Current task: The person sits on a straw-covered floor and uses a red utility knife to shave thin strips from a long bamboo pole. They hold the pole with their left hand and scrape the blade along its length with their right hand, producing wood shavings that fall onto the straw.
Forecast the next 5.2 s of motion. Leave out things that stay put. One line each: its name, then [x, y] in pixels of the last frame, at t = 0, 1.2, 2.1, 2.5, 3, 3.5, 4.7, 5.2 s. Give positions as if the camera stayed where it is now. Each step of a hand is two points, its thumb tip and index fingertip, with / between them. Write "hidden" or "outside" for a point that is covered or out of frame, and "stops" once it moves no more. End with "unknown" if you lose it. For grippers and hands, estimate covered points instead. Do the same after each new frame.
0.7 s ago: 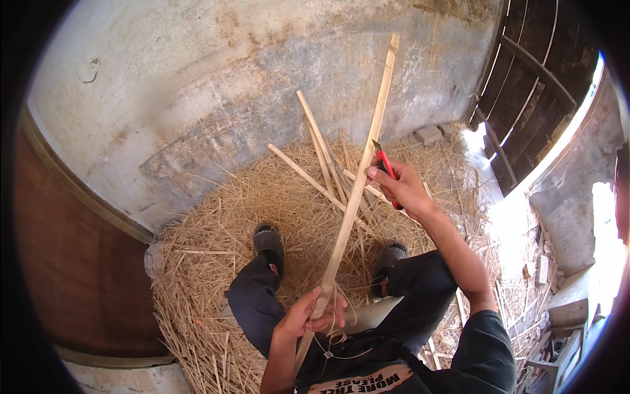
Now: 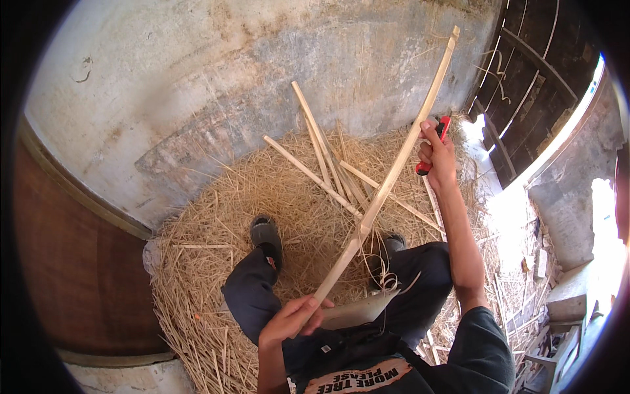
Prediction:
long bamboo strip: [380, 197] [378, 177] [377, 169] [354, 154] [357, 156] [360, 156] [377, 184] [378, 190]
red utility knife: [435, 143] [395, 170] [379, 204] [352, 248] [345, 248] [347, 245] [408, 157] [434, 131]
left hand: [312, 297]/[329, 305] [298, 283]/[318, 282] [337, 259]/[344, 268] [337, 262]/[331, 264] [329, 255]/[335, 259] [327, 253]/[335, 270] [331, 296]/[336, 311] [320, 311]/[321, 324]
right hand: [425, 126]/[421, 121] [377, 167]/[361, 159] [365, 215]/[359, 191] [343, 259]/[347, 238] [340, 257]/[342, 234] [343, 255]/[346, 233] [394, 157]/[402, 147] [428, 131]/[429, 131]

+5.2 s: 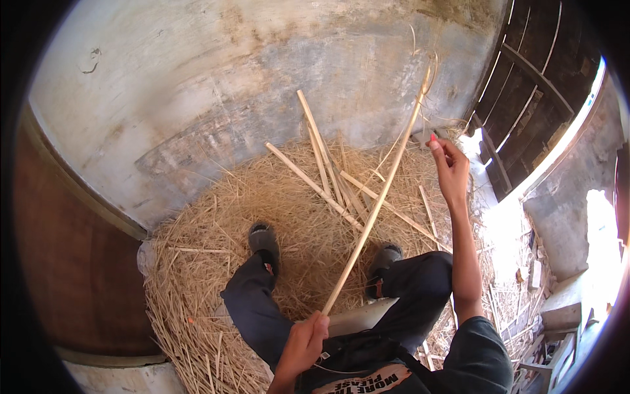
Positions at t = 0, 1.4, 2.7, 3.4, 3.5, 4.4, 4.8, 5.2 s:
long bamboo strip: [381, 200] [382, 199] [371, 182] [369, 183] [370, 185] [380, 198] [355, 197] [333, 189]
red utility knife: [436, 144] [435, 153] [358, 267] [364, 253] [365, 251] [425, 146] [384, 165] [356, 171]
left hand: [322, 317]/[322, 330] [323, 306]/[328, 323] [336, 282]/[329, 290] [337, 280]/[330, 288] [335, 281]/[329, 290] [313, 316]/[317, 331] [301, 313]/[318, 324] [314, 293]/[321, 286]
right hand: [431, 144]/[431, 144] [411, 148]/[413, 147] [350, 278]/[352, 256] [356, 260]/[362, 243] [359, 257]/[364, 240] [421, 130]/[409, 142] [366, 162]/[356, 158] [338, 186]/[334, 187]

